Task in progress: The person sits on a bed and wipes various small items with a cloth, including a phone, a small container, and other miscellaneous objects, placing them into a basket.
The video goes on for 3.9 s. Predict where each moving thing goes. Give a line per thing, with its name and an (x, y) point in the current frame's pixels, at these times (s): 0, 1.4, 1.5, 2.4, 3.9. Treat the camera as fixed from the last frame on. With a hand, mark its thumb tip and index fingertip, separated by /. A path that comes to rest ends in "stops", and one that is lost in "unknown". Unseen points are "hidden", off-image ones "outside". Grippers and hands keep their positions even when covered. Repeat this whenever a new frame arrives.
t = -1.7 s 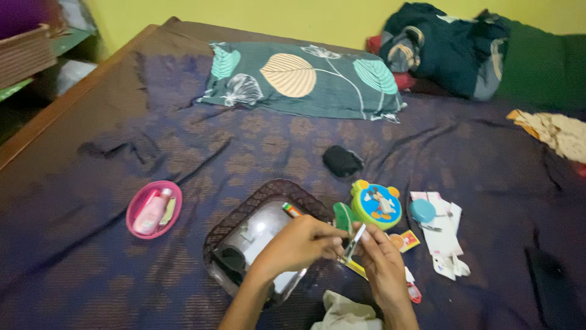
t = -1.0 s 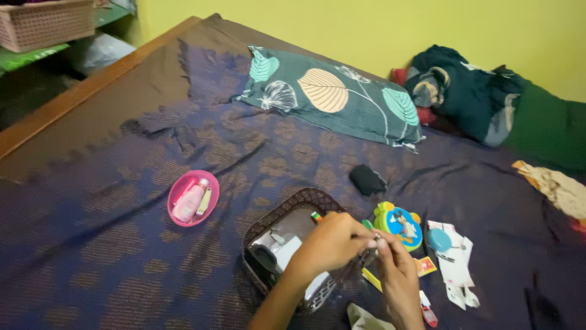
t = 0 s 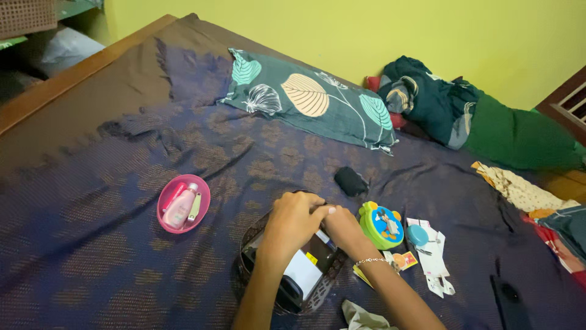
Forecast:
yellow nail file: (363, 276) (370, 271) (368, 273) (391, 254) (414, 248)
light grey cloth: (365, 318) (365, 318) (365, 318) (365, 318) (393, 256)
left hand: (333, 206)/(324, 202) (359, 226)/(349, 218) (363, 225)/(354, 217) (382, 255)/(384, 242) (398, 256)/(404, 245)
right hand: (323, 221)/(322, 218) (378, 281)/(378, 268) (377, 288)/(376, 270) (394, 266)/(402, 246) (410, 261)/(416, 245)

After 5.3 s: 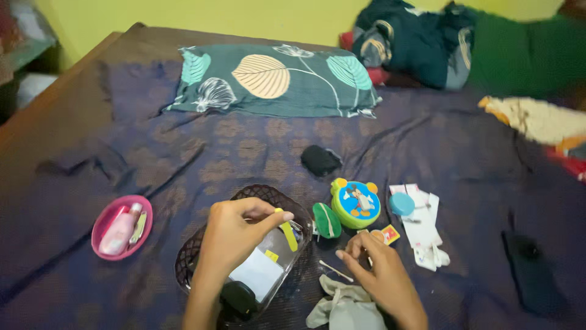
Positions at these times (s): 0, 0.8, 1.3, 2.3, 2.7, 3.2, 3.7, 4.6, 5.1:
light grey cloth: (348, 308) (348, 308) (348, 308) (348, 308) (348, 308) (348, 308) (348, 308) (338, 295) (335, 247)
pink blister pack with dark tube: (368, 245) (368, 245) (368, 245) (368, 245) (368, 245) (367, 240) (349, 250) (282, 217) hidden
left hand: (288, 215)/(277, 214) (286, 220)/(276, 221) (195, 186)/(194, 195) (215, 186)/(212, 195) (261, 190)/(248, 195) (271, 203)/(261, 207) (330, 256)/(335, 216) (282, 235)/(280, 187) (326, 245)/(330, 211)
right hand: (341, 257)/(357, 260) (291, 243)/(296, 224) (276, 232)/(279, 222) (367, 202)/(372, 198) (362, 257)/(373, 245) (383, 248)/(388, 240) (379, 261)/(402, 249) (350, 298)/(340, 281) (346, 249)/(347, 231)

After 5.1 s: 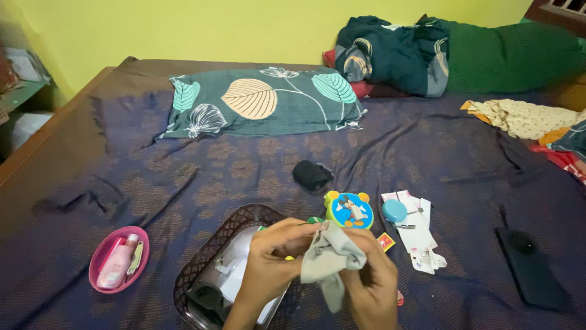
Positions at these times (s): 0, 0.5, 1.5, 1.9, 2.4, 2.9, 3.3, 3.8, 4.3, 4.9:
light grey cloth: (330, 259) (324, 258) (320, 262) (324, 263) (344, 260) (419, 253) (328, 293) (331, 304) (350, 268) (332, 299)
pink blister pack with dark tube: hidden hidden hidden hidden (281, 257) (270, 243) (303, 266) (309, 274) (310, 285) (304, 293)
left hand: (320, 259)/(321, 224) (322, 265)/(322, 239) (307, 261)/(306, 226) (308, 263)/(306, 229) (285, 281)/(271, 252) (280, 269)/(243, 250) (299, 287)/(278, 279) (281, 308)/(282, 298) (292, 298)/(282, 293) (310, 313)/(312, 269)
right hand: (340, 261)/(340, 243) (334, 268)/(340, 245) (323, 277)/(332, 251) (328, 273)/(331, 244) (369, 255)/(368, 225) (437, 249)/(438, 222) (333, 296)/(331, 268) (328, 297)/(325, 268) (358, 266)/(353, 237) (340, 311)/(332, 283)

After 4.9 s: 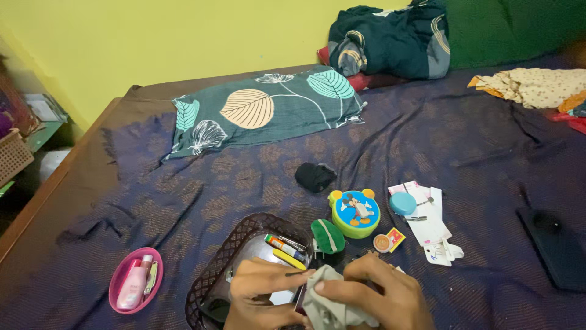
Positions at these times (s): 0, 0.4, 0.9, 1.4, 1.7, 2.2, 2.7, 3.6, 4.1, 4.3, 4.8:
light grey cloth: (330, 303) (345, 292) (339, 301) (353, 296) (324, 312) (319, 321) (346, 298) (396, 296) (320, 277) (325, 274) (338, 272)
pink blister pack with dark tube: (303, 299) (311, 294) (318, 287) (299, 257) (306, 257) (304, 265) (275, 298) (270, 243) (292, 239) (303, 237) (309, 249)
left hand: (309, 319)/(307, 274) (314, 303)/(307, 272) (316, 296)/(310, 280) (301, 275)/(285, 262) (302, 282)/(296, 277) (289, 289)/(283, 284) (268, 323)/(238, 285) (261, 247)/(242, 224) (292, 250)/(273, 230) (300, 256)/(285, 233) (307, 254)/(317, 236)
right hand: (339, 315)/(329, 286) (362, 302)/(339, 268) (357, 299)/(335, 268) (364, 297)/(353, 264) (328, 311)/(321, 287) (332, 322)/(322, 304) (359, 296)/(343, 269) (395, 276)/(391, 249) (331, 275)/(323, 252) (342, 265)/(335, 240) (354, 273)/(345, 246)

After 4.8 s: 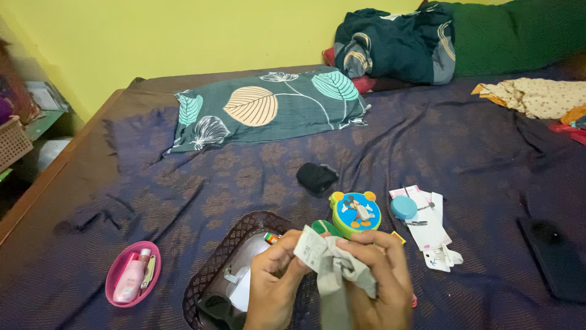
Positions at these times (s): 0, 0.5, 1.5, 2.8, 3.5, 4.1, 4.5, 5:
light grey cloth: (341, 273) (338, 275) (338, 273) (421, 265) (423, 266) (435, 266) (435, 267) (504, 265)
pink blister pack with dark tube: (312, 248) (314, 259) (316, 282) (284, 272) (290, 274) (277, 301) (280, 303) (267, 307)
left hand: (310, 254)/(320, 236) (320, 264)/(328, 251) (316, 265)/(322, 254) (264, 257)/(273, 252) (282, 263)/(283, 263) (264, 287)/(270, 285) (265, 302)/(273, 291) (278, 297)/(286, 273)
right hand: (356, 274)/(349, 247) (344, 280)/(333, 258) (350, 275)/(333, 250) (430, 262)/(409, 234) (436, 263)/(415, 235) (453, 268)/(427, 236) (453, 267)/(427, 236) (510, 258)/(495, 223)

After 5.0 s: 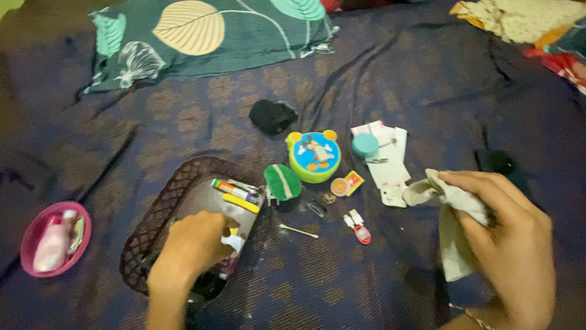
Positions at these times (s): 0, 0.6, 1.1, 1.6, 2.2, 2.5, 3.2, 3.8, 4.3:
light grey cloth: (451, 215) (466, 234) (471, 223) (311, 268) (293, 276) (295, 246) (322, 229) (364, 226) (446, 225)
left hand: (227, 252)/(236, 228) (350, 208)/(348, 191) (355, 200)/(351, 175) (270, 255)/(294, 213) (245, 258)/(249, 252) (227, 214)/(227, 200) outside outside (346, 266)/(338, 266)
right hand: (458, 208)/(448, 172) (457, 220)/(454, 200) (470, 217)/(464, 189) (318, 269)/(305, 245) (296, 269)/(278, 238) (312, 245)/(283, 209) (333, 228)/(317, 211) (375, 214)/(362, 189) (449, 209)/(442, 181)

